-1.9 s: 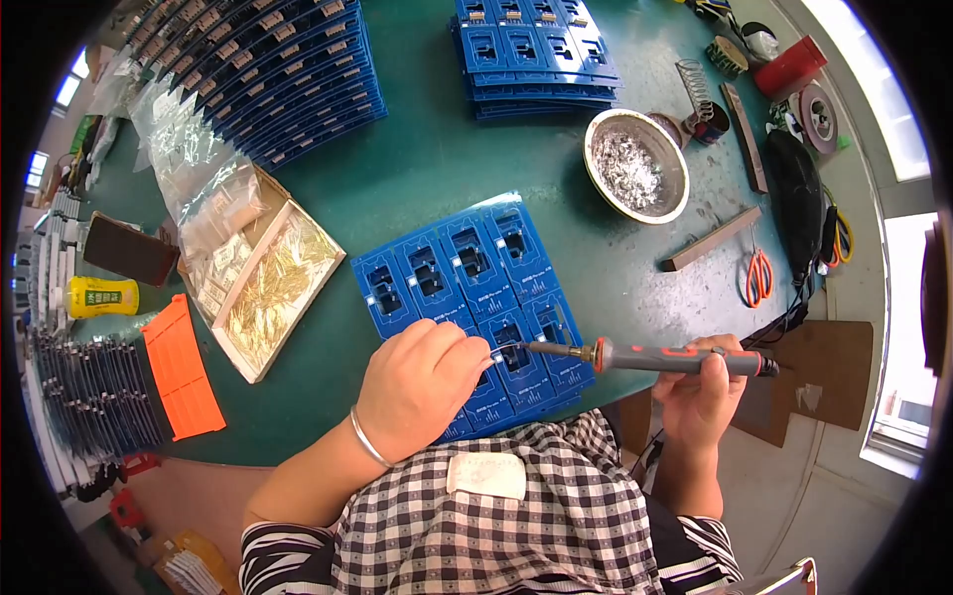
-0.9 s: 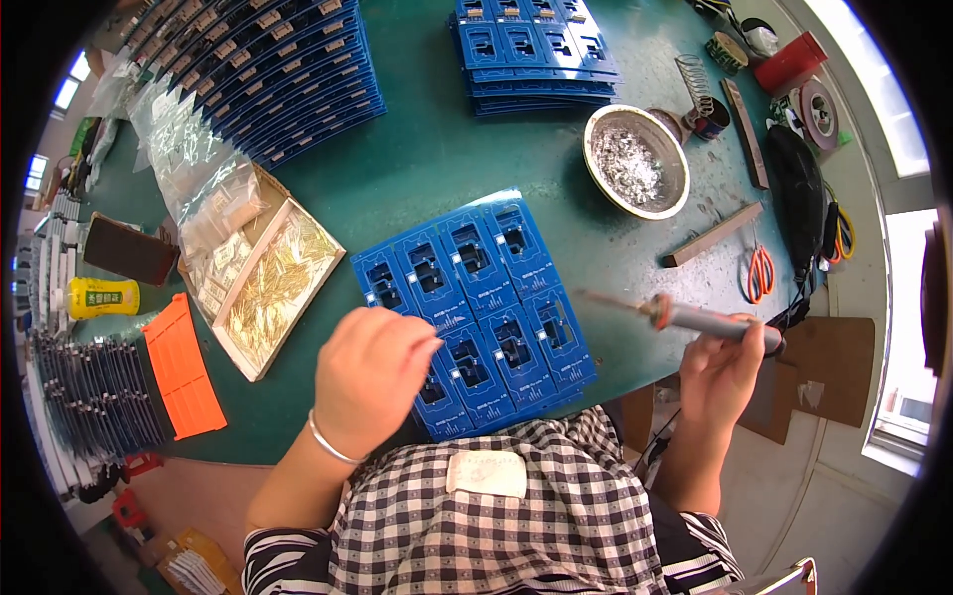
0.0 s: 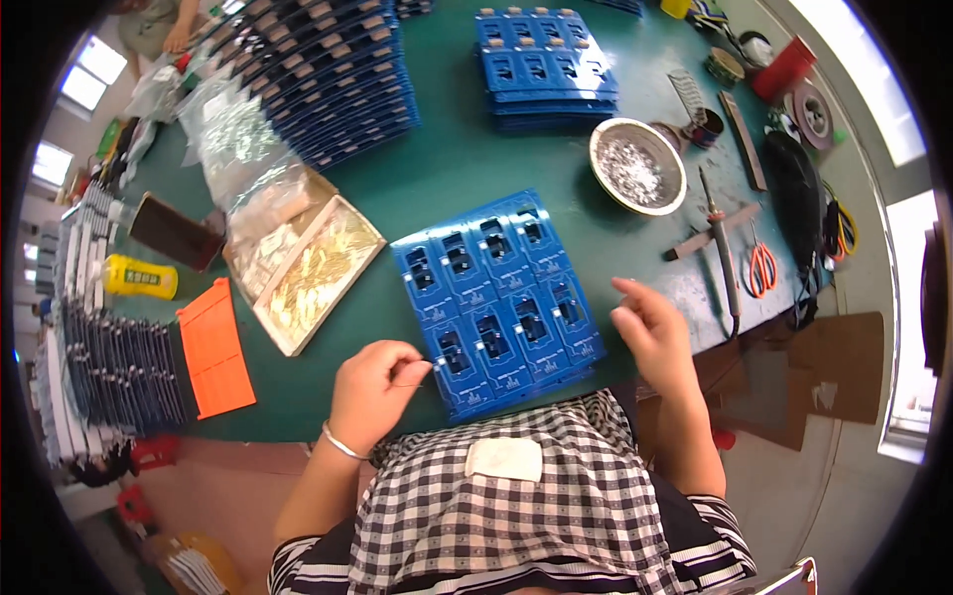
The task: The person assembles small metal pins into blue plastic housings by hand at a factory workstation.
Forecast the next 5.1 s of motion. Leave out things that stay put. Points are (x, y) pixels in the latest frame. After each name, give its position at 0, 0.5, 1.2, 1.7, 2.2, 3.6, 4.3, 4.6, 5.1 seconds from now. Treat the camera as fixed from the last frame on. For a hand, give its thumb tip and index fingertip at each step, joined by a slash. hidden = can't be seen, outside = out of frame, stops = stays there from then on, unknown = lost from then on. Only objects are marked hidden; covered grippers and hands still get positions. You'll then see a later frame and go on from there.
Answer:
blue eight-section panel: (496, 302) (488, 270) outside outside outside hidden hidden hidden outside
left hand: (423, 366)/(410, 364) (405, 357)/(386, 338) outside (224, 5)/(233, 10) (202, 17)/(236, 13) outside (337, 282)/(336, 252) (340, 257)/(348, 233) (329, 256)/(333, 246)
right hand: (620, 311)/(616, 285) (593, 291)/(586, 261) outside outside outside (577, 98)/(560, 54) (554, 339)/(535, 297) (562, 362)/(552, 320) (529, 315)/(555, 250)

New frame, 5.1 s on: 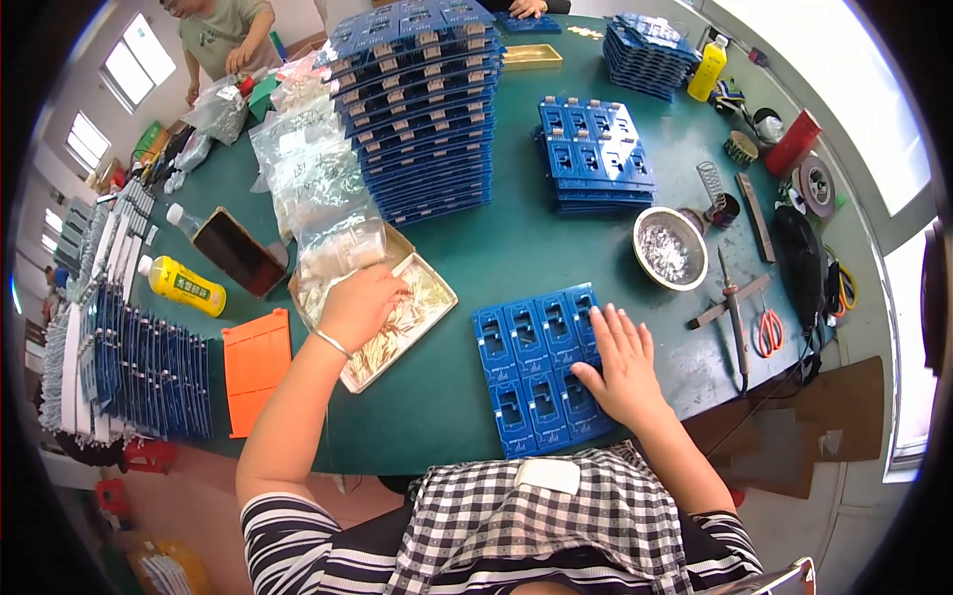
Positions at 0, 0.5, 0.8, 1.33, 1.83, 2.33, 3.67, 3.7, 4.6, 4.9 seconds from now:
thin solder wire: hidden hidden (380, 399) (356, 408) (338, 414) (346, 405) (355, 399) (355, 399) (347, 409) (342, 408)
left hand: (394, 299)/(399, 290) (367, 353)/(364, 347) (373, 389)/(364, 385) (336, 339)/(340, 332) (363, 315)/(363, 312) (371, 307)/(369, 305) (381, 306)/(384, 304) (380, 305)/(384, 302) (375, 303)/(371, 245) (380, 304)/(372, 251)

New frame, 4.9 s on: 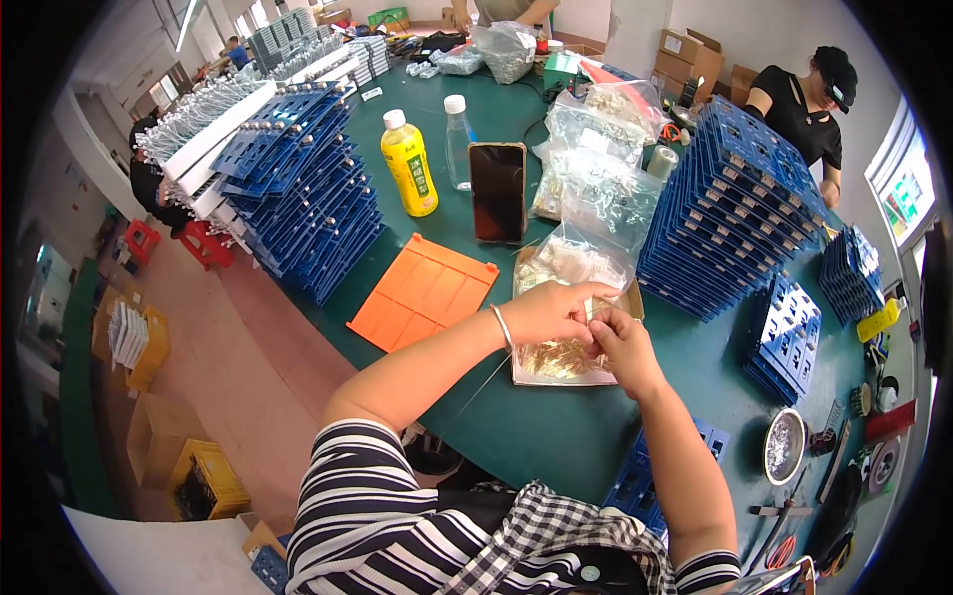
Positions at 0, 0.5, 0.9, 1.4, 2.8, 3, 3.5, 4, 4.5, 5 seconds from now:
thin solder wire: (481, 388) (495, 384) (493, 387) (501, 391) (509, 397) (545, 419) hidden hidden hidden hidden
bunch of small gold pins: (590, 309) (596, 309) (600, 310) (600, 315) (619, 326) (615, 391) (651, 481) (640, 479) (640, 470) (635, 463)
left hand: (587, 337)/(611, 293) (596, 324)/(591, 326) (601, 322)/(597, 327) (598, 324)/(598, 331) (610, 339)/(606, 348) (613, 387)/(612, 396) (645, 479)/(640, 483) (630, 482)/(627, 480) (633, 477)/(630, 472) (628, 466)/(627, 463)
right hand: (591, 322)/(587, 329) (600, 314)/(600, 315) (604, 313)/(603, 315) (602, 317)/(597, 309) (620, 335)/(616, 323) (622, 401)/(618, 369) (655, 488)/(656, 466) (652, 480)/(649, 474) (647, 473)/(647, 471) (662, 460)/(662, 461)

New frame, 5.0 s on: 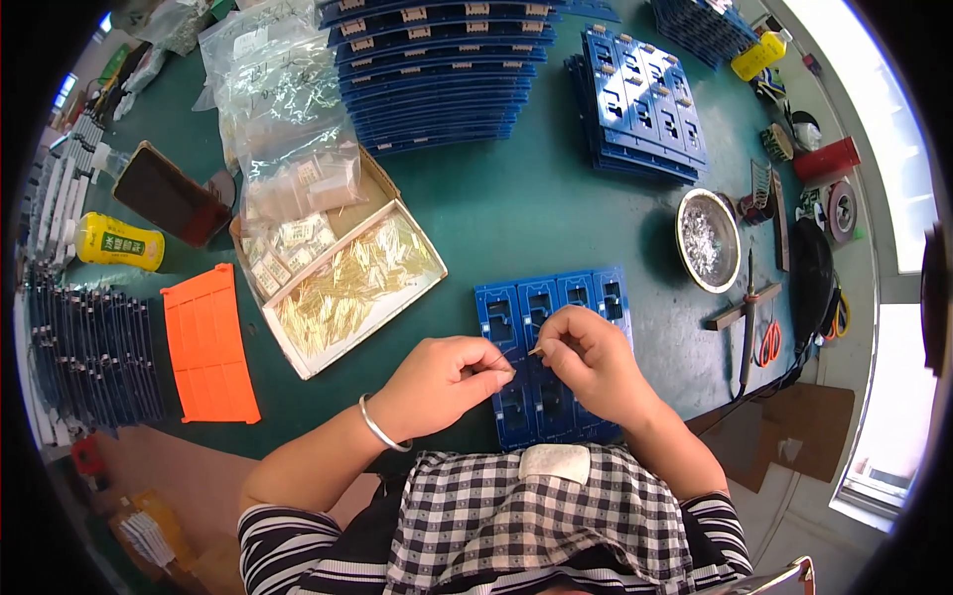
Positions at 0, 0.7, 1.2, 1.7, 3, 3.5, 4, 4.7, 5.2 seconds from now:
bunch of small gold pins: (511, 369) (478, 346) (477, 346) (478, 345) (497, 323) (504, 341) (511, 344) (524, 348) (499, 349)
left hand: (503, 380)/(502, 373) (471, 355)/(473, 355) (472, 355)/(474, 355) (472, 354)/(473, 354) (492, 331)/(494, 325) (496, 341)/(500, 342) (501, 343)/(507, 342) (514, 353)/(512, 348) (490, 354)/(493, 350)
right hand: (544, 348)/(544, 349) (525, 302)/(526, 295) (523, 301)/(526, 294) (522, 301)/(524, 294) (553, 297)/(558, 292) (551, 292)/(554, 285) (555, 307)/(552, 295) (558, 333)/(561, 327) (595, 315)/(597, 307)

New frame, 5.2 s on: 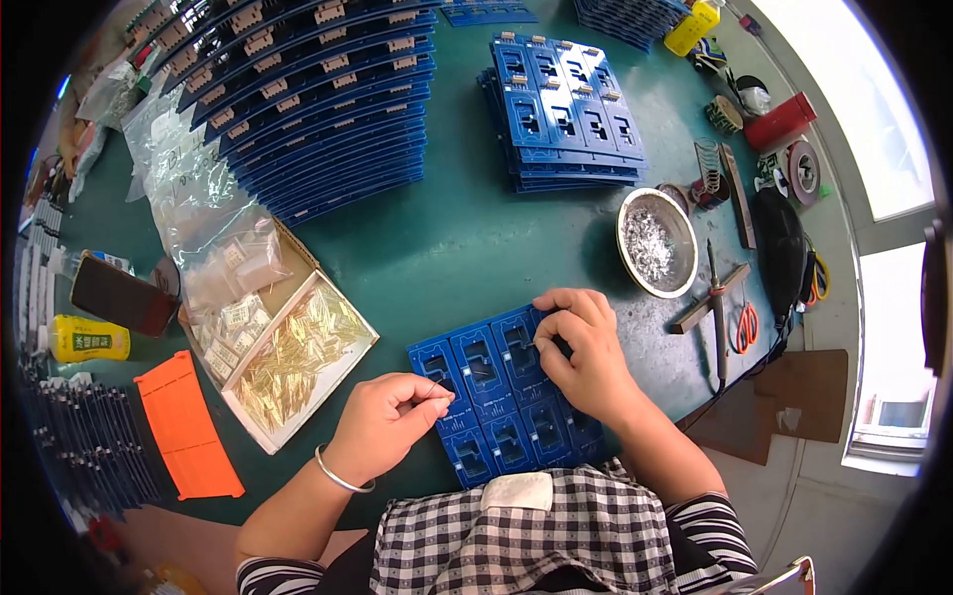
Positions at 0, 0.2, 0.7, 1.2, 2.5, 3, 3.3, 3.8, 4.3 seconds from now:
blue eight-section panel: (509, 393) (509, 393) (509, 393) (508, 393) (533, 381) (546, 373) stops
bunch of small gold pins: (450, 397) (450, 395) (452, 395) (420, 441) (467, 420) (484, 378) (493, 377) (509, 376) (492, 372)
left hand: (442, 404)/(445, 398) (442, 403)/(445, 397) (445, 404)/(448, 398) (409, 450)/(416, 443) (455, 427)/(463, 420) (476, 384)/(478, 377) (479, 384)/(482, 382) (497, 382)/(497, 380) (481, 381)/(482, 373)
right hand: (545, 346)/(545, 338) (545, 345)/(544, 337) (539, 348)/(542, 344) (533, 374)/(535, 332) (545, 373)/(548, 312) (547, 391)/(550, 318) (539, 390)/(543, 330) (526, 381)/(527, 366) (542, 305)/(543, 300)

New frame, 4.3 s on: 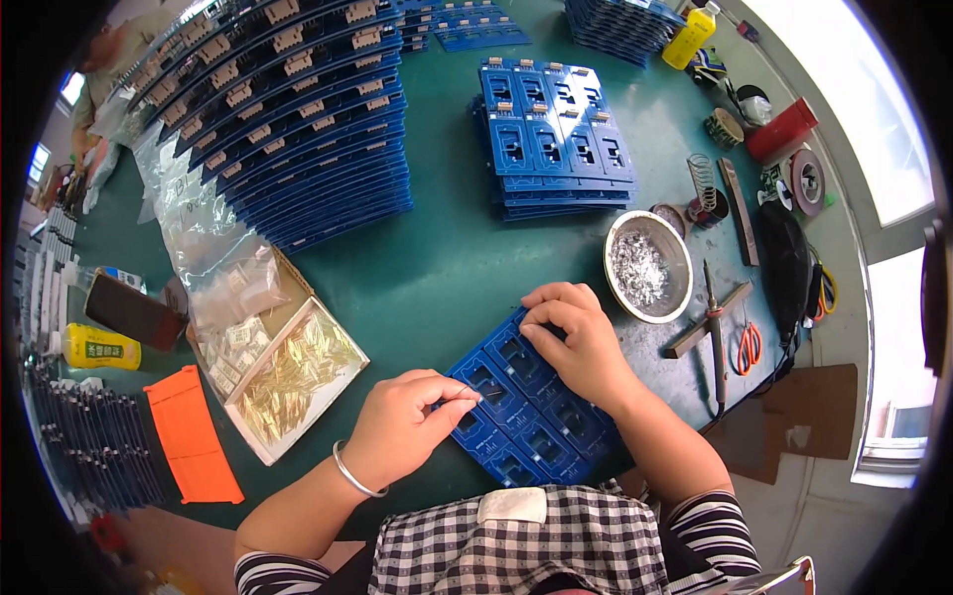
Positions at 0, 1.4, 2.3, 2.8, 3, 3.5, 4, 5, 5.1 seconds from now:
bunch of small gold pins: (478, 397) (462, 400) (480, 417) (439, 435) (451, 445) (457, 439) (454, 430) hidden hidden
left hand: (466, 406)/(469, 398) (455, 406)/(458, 400) (469, 425)/(471, 419) (429, 443)/(436, 439) (441, 451)/(448, 447) (448, 445)/(453, 439) (445, 435)/(450, 432) (454, 452)/(470, 450) (453, 452)/(469, 450)
right hand: (530, 331)/(531, 326) (540, 392)/(534, 352) (544, 368)/(541, 369) (562, 319)/(551, 285) (556, 316)/(548, 271) (551, 309)/(537, 272) (548, 311)/(527, 281) (551, 341)/(548, 322) (539, 364)/(536, 344)

